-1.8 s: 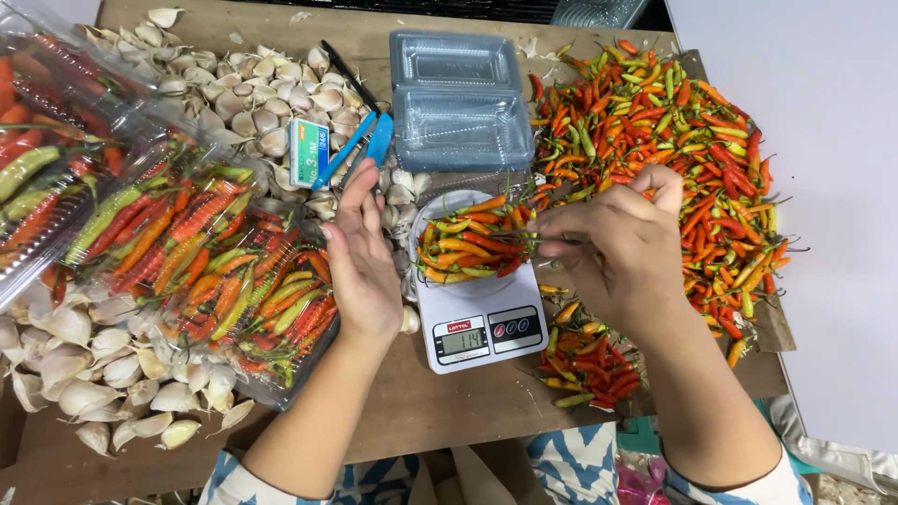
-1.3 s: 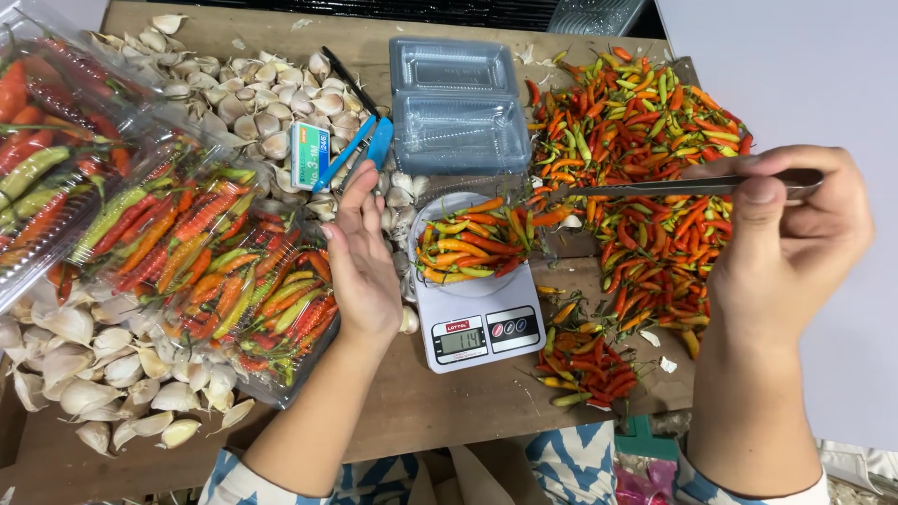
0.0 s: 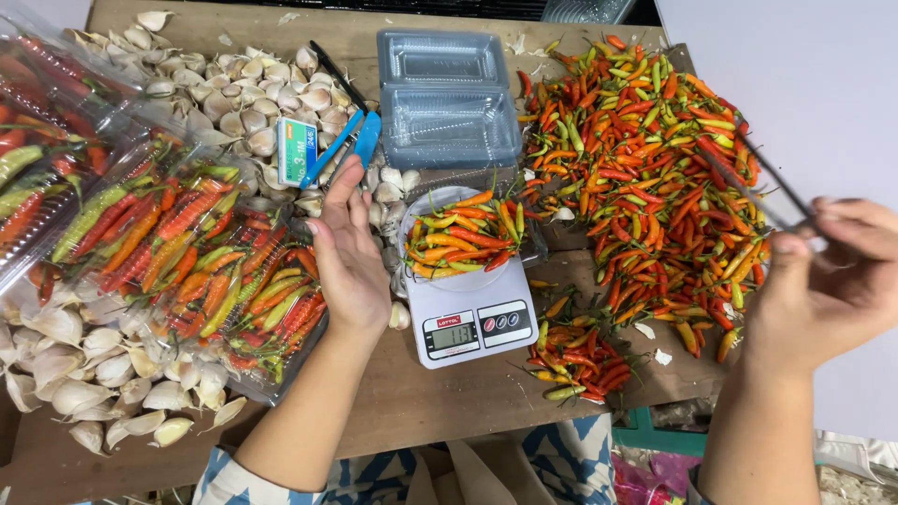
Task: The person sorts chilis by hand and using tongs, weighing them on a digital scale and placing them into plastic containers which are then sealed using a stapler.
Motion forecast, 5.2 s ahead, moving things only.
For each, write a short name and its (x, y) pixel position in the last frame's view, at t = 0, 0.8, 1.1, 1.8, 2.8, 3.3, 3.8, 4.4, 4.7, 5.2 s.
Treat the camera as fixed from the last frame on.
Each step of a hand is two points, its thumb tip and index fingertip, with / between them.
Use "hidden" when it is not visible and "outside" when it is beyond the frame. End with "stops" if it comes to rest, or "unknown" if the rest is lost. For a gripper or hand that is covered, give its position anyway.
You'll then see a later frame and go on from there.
metal tongs: (765, 189) hidden hidden hidden (481, 266) (484, 278) (600, 306) (598, 291) (597, 284) (595, 274)
small clear plastic container of chilis: (464, 236) (464, 236) (464, 236) (472, 254) (484, 249) stops
left hand: (309, 221)/(361, 172) (316, 211)/(353, 161) (310, 212)/(342, 158) (444, 290)/(457, 231) (452, 284)/(460, 228) (470, 311)/(491, 252) (468, 301)/(485, 276) (466, 303)/(475, 297) (467, 304)/(473, 295) (471, 303)/(487, 272)
right hand: (778, 224)/(833, 221) (545, 162)/(532, 155) (541, 120)/(529, 127) (579, 232)/(547, 195) (513, 319)/(511, 267) (500, 311)/(500, 261) (629, 344)/(635, 310) (561, 302)/(572, 271) (563, 295)/(573, 277) (603, 293)/(623, 281)

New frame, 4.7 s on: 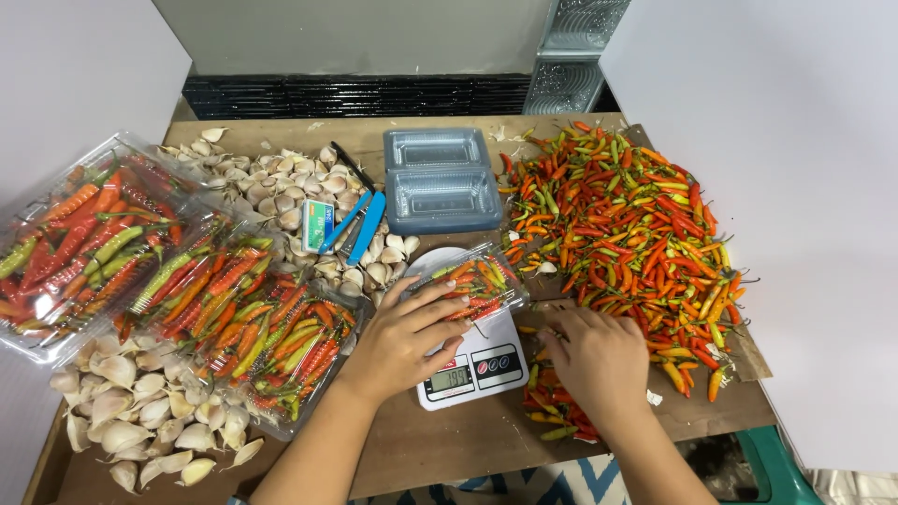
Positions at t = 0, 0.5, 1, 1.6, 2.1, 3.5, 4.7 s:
metal tongs: (583, 321) (583, 313) (496, 350) (511, 345) (504, 325) hidden (599, 344)
small clear plastic container of chilis: (471, 289) (470, 288) (469, 289) (468, 290) (466, 288) (466, 290) (459, 322)
left hand: (460, 338)/(464, 329) (463, 336)/(473, 307) (461, 337)/(467, 307) (460, 337)/(468, 306) (459, 341)/(468, 306) (451, 341)/(463, 337) (443, 365)/(453, 363)
right hand: (548, 329)/(556, 312) (592, 331)/(610, 318) (508, 376)/(503, 342) (526, 364)/(527, 339) (516, 335)/(518, 317) (516, 298)/(513, 314) (510, 358)/(512, 373)

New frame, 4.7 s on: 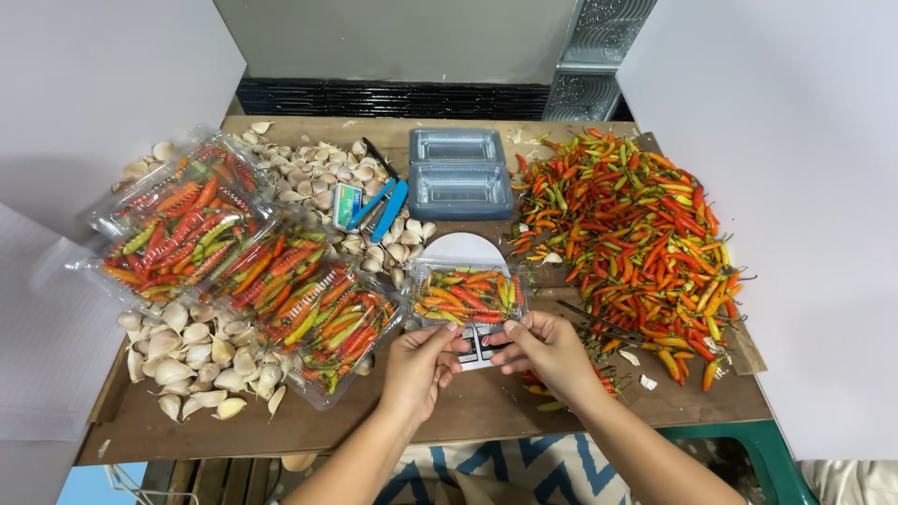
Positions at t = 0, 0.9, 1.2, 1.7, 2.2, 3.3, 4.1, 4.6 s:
small clear plastic container of chilis: (467, 295) (456, 298) (454, 296) (482, 307) (487, 299) (466, 287) stops
blue stapler: (383, 208) (364, 214) (367, 205) (552, 324) (525, 371) (491, 349) (491, 355) (488, 370)
left hand: (450, 328)/(459, 328) (445, 328)/(453, 333) (445, 328)/(454, 335) (475, 340)/(482, 341) (470, 329)/(483, 334) (460, 316)/(467, 336) (463, 312)/(487, 357) (468, 317)/(480, 349)
right hand: (511, 326)/(511, 340) (390, 209)/(361, 190) (393, 214)/(357, 182) (577, 300)/(531, 300) (524, 331)/(502, 368) (477, 305)/(473, 339) (480, 317)/(469, 343) (472, 330)/(468, 356)

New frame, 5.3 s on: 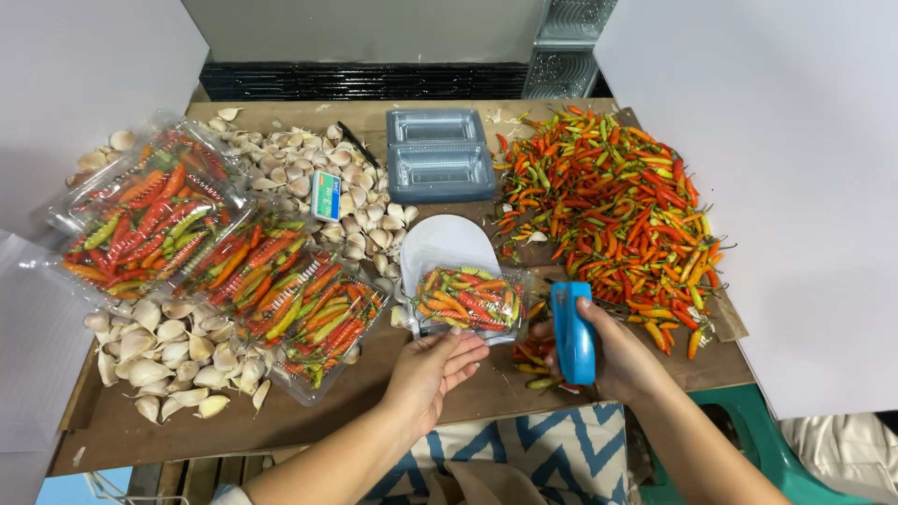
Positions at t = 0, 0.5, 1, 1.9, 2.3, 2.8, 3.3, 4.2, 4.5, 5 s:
small clear plastic container of chilis: (470, 299) (468, 281) (455, 257) (448, 253) (445, 252) (443, 258) (453, 245) (468, 234) (458, 234) (458, 234)
blue stapler: (572, 332) (565, 312) (545, 319) (509, 325) (501, 331) (491, 349) (518, 331) (572, 256) (591, 268) (601, 293)
left hand: (457, 332)/(470, 338) (451, 303)/(459, 304) (476, 305)/(488, 317) (466, 304)/(468, 323) (464, 301)/(472, 332) (478, 302)/(493, 326) (488, 302)/(497, 338) (428, 255)/(410, 214) (390, 307)/(388, 266) (384, 324)/(384, 293)
right hand: (589, 299)/(552, 311) (574, 274)/(545, 286) (554, 283)/(517, 300) (495, 284)/(477, 325) (484, 292)/(473, 323) (475, 305)/(467, 334) (509, 285)/(489, 322) (597, 212)/(549, 234) (626, 232)/(574, 226) (637, 259)/(580, 250)

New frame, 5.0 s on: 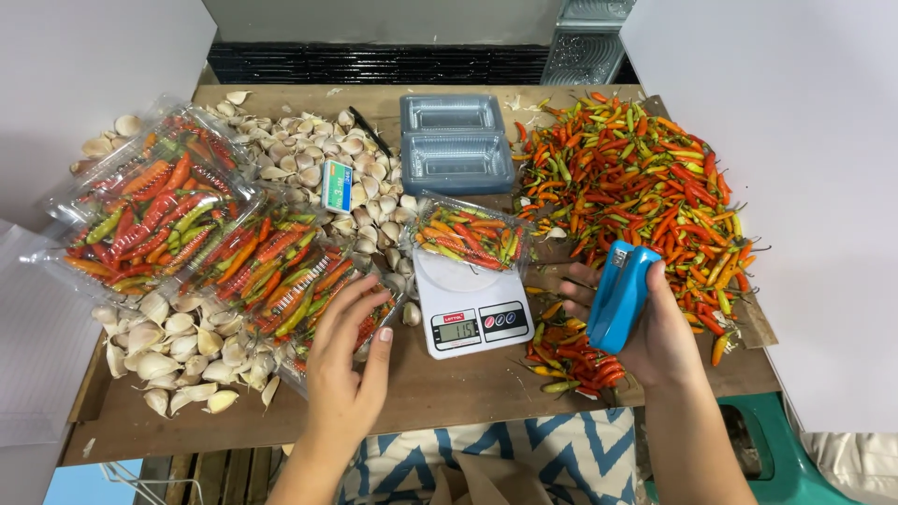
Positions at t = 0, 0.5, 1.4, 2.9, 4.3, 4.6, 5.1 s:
metal tongs: (601, 295) (601, 295) (601, 295) (536, 312) (656, 308) (651, 299) (646, 297)
blue stapler: (622, 296) (502, 376) (483, 391) stops
left hand: (388, 331)/(388, 297) (421, 268)/(441, 229) (466, 291)/(496, 199) (432, 269)/(491, 218) (385, 278)/(402, 227) (383, 282)/(400, 236) (407, 295)/(423, 251)
right hand: (663, 262)/(599, 250) (486, 411)/(486, 351) (624, 319)/(621, 289) (564, 326)/(562, 313) (675, 333)/(690, 315) (670, 325)/(684, 307) (659, 321)/(675, 300)

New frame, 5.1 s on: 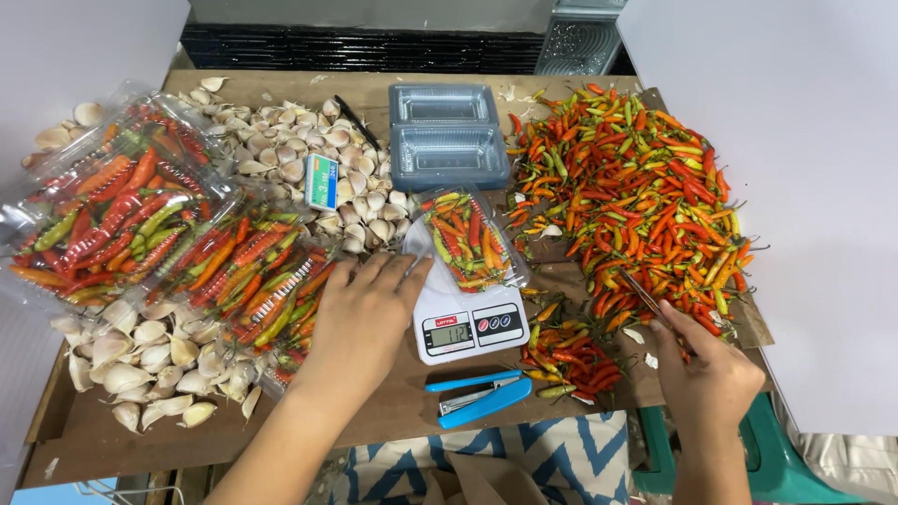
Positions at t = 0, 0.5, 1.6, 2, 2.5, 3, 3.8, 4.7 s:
metal tongs: (648, 300) hidden hidden hidden (612, 312) (579, 283) (581, 274) (585, 270)
red-orange chili: hidden hidden hidden hidden (556, 321) (534, 289) (537, 283) (546, 255)
left hand: (403, 301)/(420, 255) (445, 295)/(462, 244) (446, 270)/(467, 248) (449, 270)/(467, 249) (459, 265)/(478, 241) (473, 271)/(470, 229) (463, 238)/(444, 193) (460, 240)/(438, 198)
right hand: (662, 325)/(679, 304) (681, 291)/(682, 270) (666, 300)/(652, 263) (659, 311)/(639, 283) (630, 297)/(612, 305) (610, 267)/(588, 272) (602, 249)/(586, 254) (587, 291)/(587, 264)

